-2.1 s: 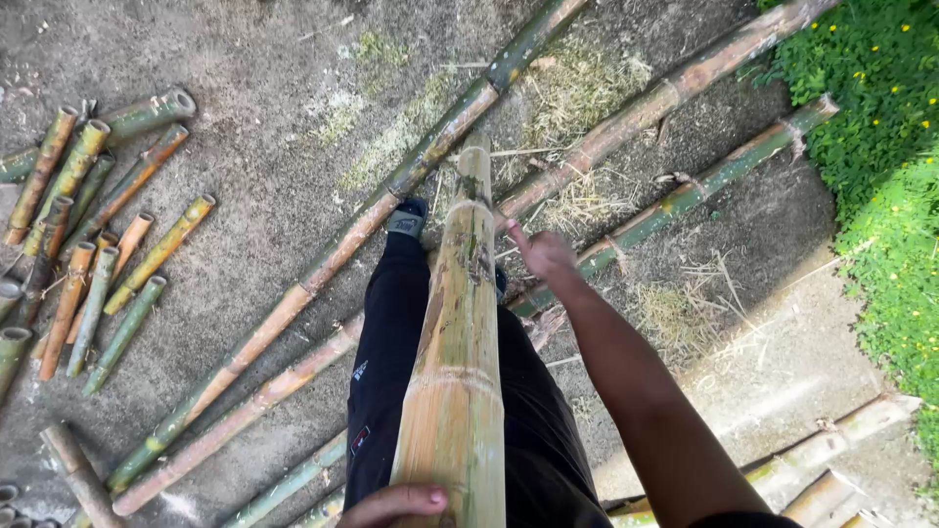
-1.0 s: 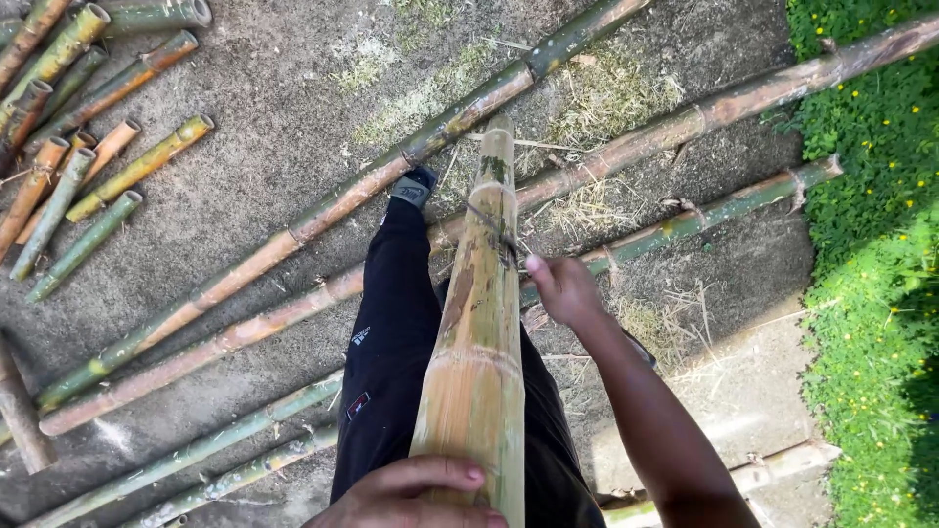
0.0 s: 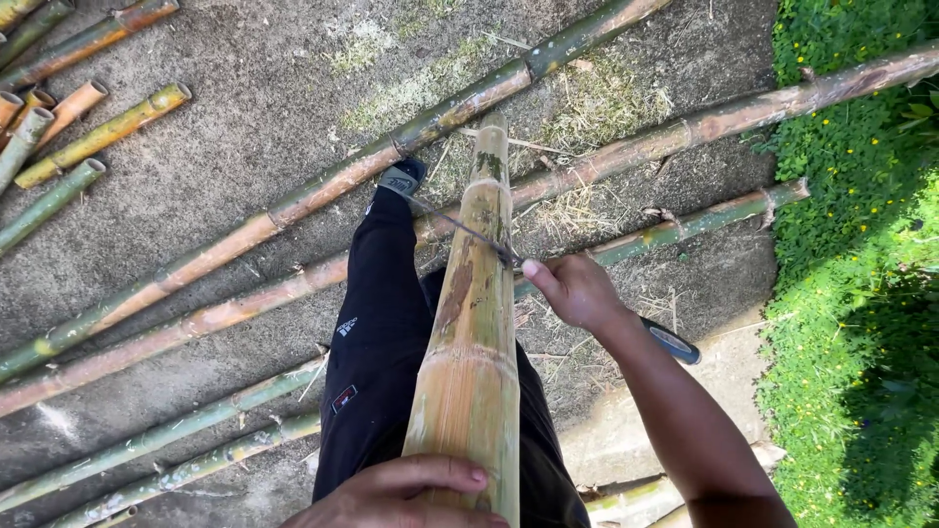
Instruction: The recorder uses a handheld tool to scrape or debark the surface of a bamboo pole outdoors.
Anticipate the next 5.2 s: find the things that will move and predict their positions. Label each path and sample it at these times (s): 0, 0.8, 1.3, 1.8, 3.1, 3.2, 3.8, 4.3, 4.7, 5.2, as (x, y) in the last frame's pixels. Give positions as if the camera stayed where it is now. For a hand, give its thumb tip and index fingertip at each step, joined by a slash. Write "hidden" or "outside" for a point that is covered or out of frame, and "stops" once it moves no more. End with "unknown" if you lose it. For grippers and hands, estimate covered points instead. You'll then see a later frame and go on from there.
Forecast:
scraped pale bamboo pole: (475, 311) (460, 297) (453, 289) (447, 289) (438, 285) (441, 281) (434, 286) stops
machete with long black handle: (525, 265) (526, 247) (528, 227) (530, 227) (534, 246) (535, 257) (538, 244) (542, 240) (537, 229) (540, 241)
left hand: outside/(477, 526) outside outside/(444, 527) outside/(447, 527) outside/(449, 519) outside/(449, 520) outside/(446, 525) outside/(449, 520) outside/(447, 523) outside/(444, 514)
right hand: (528, 261)/(560, 297) (524, 243)/(549, 278) (527, 225)/(549, 259) (532, 229)/(557, 269) (537, 250)/(557, 282) (535, 252)/(560, 280) (537, 244)/(564, 278) (542, 237)/(565, 275) (539, 229)/(564, 271) (540, 237)/(569, 274)

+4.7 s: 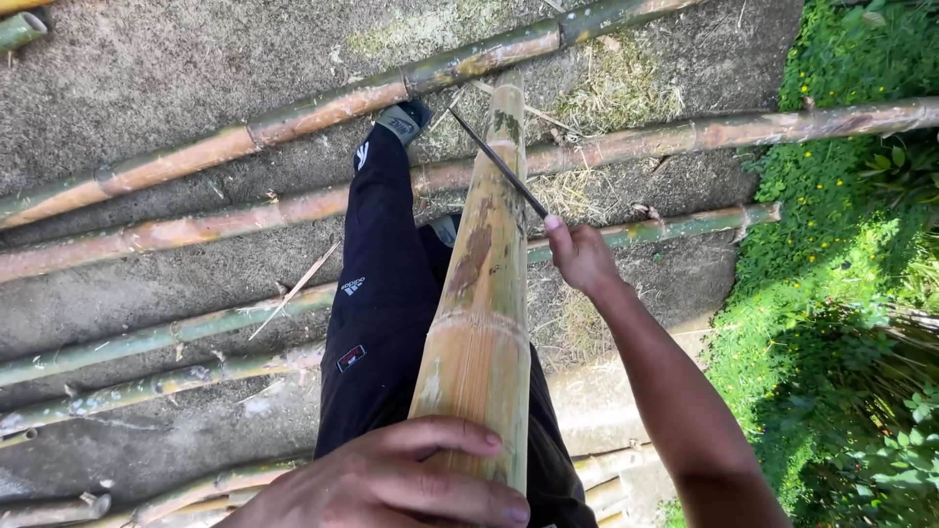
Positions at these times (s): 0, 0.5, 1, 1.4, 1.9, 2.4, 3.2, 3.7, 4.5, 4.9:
scraped pale bamboo pole: (486, 282) (482, 276) (480, 273) (476, 277) (476, 276) (472, 268) (470, 276) (479, 274) (490, 271) (488, 266)
machete with long black handle: (547, 217) (551, 231) (554, 268) (553, 254) (558, 265) (559, 253) (548, 220) (550, 211) (543, 201) (541, 193)
left hand: outside outside outside outside outside outside outside outside/(493, 497) (513, 323)/(531, 322) (518, 320)/(536, 321)
right hand: (552, 218)/(563, 265) (556, 229)/(570, 270) (560, 270)/(571, 299) (558, 258)/(571, 295) (566, 278)/(576, 310) (565, 252)/(580, 286) (552, 222)/(571, 265) (558, 217)/(570, 260) (546, 204)/(558, 246) (543, 197)/(564, 245)

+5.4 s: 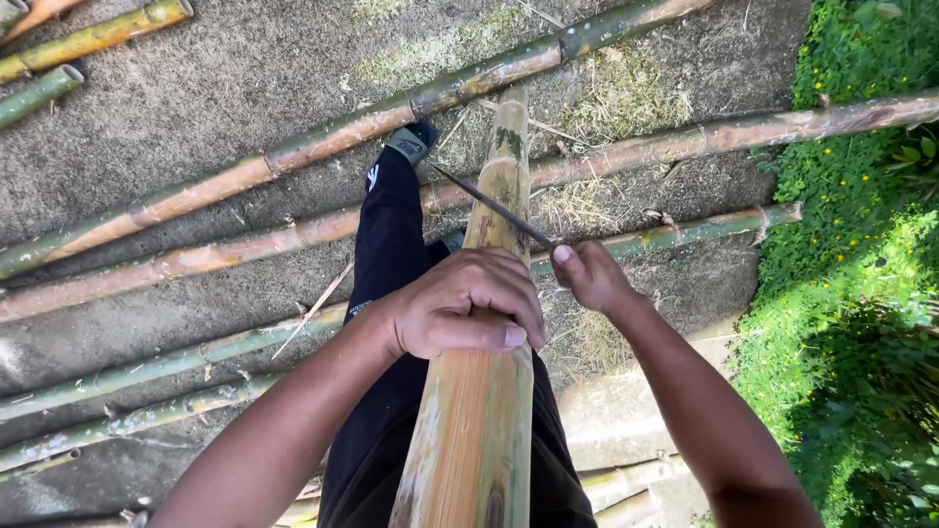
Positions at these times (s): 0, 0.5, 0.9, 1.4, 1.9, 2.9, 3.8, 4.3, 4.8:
machete with long black handle: (555, 248) (542, 226) (541, 218) (548, 208) (542, 227) (537, 223) (544, 204) (544, 209) (542, 221)
left hand: (517, 349)/(534, 349) (517, 353)/(534, 353) (515, 356)/(533, 357) (517, 359)/(534, 359) (522, 359)/(537, 359) (529, 364)/(536, 366) stops
right hand: (558, 245)/(569, 283) (545, 227)/(565, 272) (547, 218)/(567, 263) (550, 212)/(573, 256) (541, 224)/(568, 263) (540, 225)/(568, 264) (539, 207)/(577, 245) (543, 209)/(572, 248) (539, 216)/(558, 245)

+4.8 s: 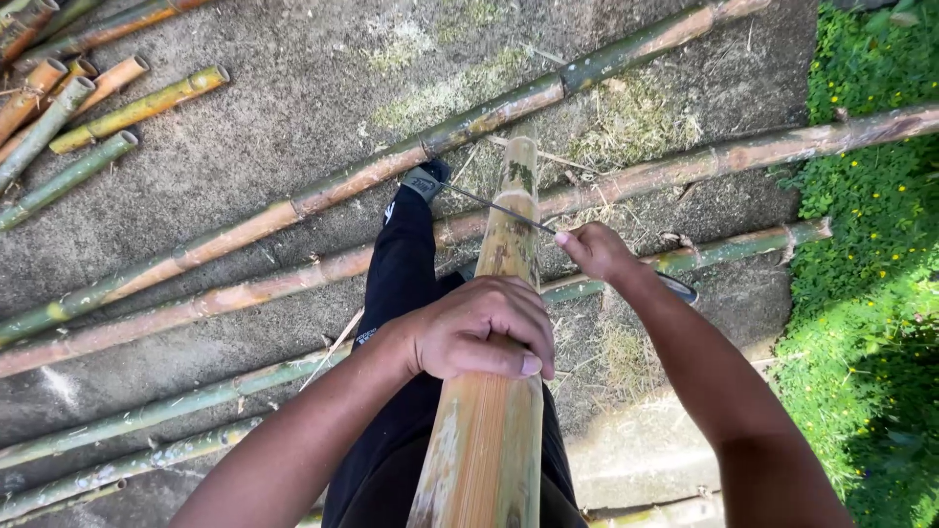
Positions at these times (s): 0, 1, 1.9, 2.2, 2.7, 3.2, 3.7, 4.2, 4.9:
scraped pale bamboo pole: (500, 312) (500, 315) (502, 313) (505, 315) (505, 313) (507, 315) (526, 317) (536, 320) (536, 326)
machete with long black handle: (559, 235) (572, 230) (589, 224) (573, 270) (578, 247) (585, 234) (549, 306) (535, 270) (534, 267)
right hand: (555, 230)/(578, 257) (562, 229)/(599, 275) (559, 225)/(607, 263) (544, 259)/(590, 294) (550, 240)/(597, 274) (567, 229)/(610, 274) (553, 305)/(550, 339) (541, 267)/(536, 301) (539, 270)/(529, 299)

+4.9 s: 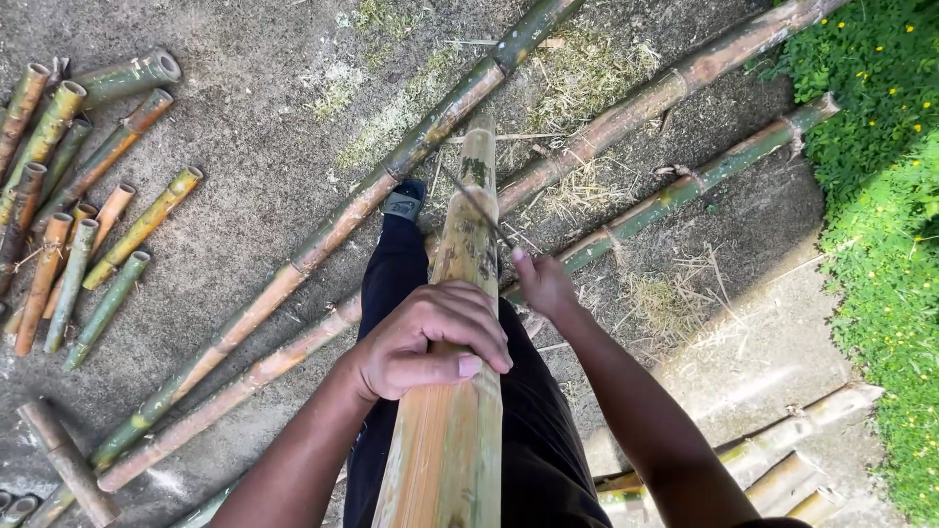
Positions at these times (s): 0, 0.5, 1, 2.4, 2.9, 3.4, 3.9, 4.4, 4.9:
scraped pale bamboo pole: (459, 318) (460, 318) (462, 321) (470, 329) (433, 319) (472, 327) (473, 326) (495, 378) (481, 341)
machete with long black handle: (515, 249) (519, 236) (526, 266) (525, 233) (597, 325) (606, 370) (608, 361) (605, 329) (578, 428)
left hand: (470, 376)/(500, 368) (470, 377)/(501, 368) (473, 375)/(502, 368) (474, 386)/(504, 376) (476, 231)/(491, 228) (460, 294)/(444, 262) (472, 253)/(495, 234) (440, 522)/(501, 451) (443, 315)/(509, 319)
right hand: (516, 251)/(524, 282) (522, 247)/(531, 286) (527, 259)/(541, 294) (530, 240)/(536, 275) (600, 329)/(601, 368) (610, 366)/(599, 405) (612, 357)/(599, 396) (612, 327)/(598, 366) (579, 449)/(602, 432)

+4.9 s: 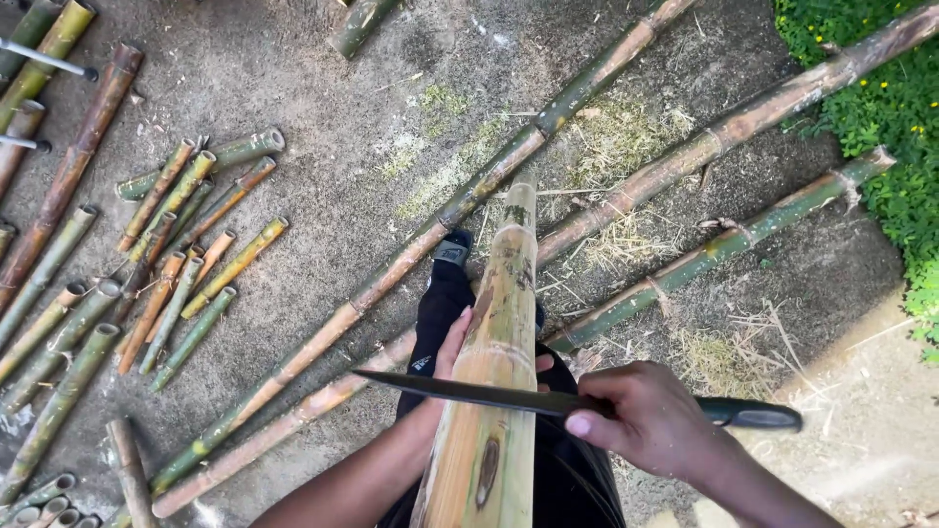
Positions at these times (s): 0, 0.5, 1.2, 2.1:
machete with long black handle: (580, 405) (603, 371) (611, 344) (602, 356)
right hand: (576, 411)/(607, 421) (545, 382)/(614, 390) (536, 386)/(610, 381) (536, 385)/(616, 378)

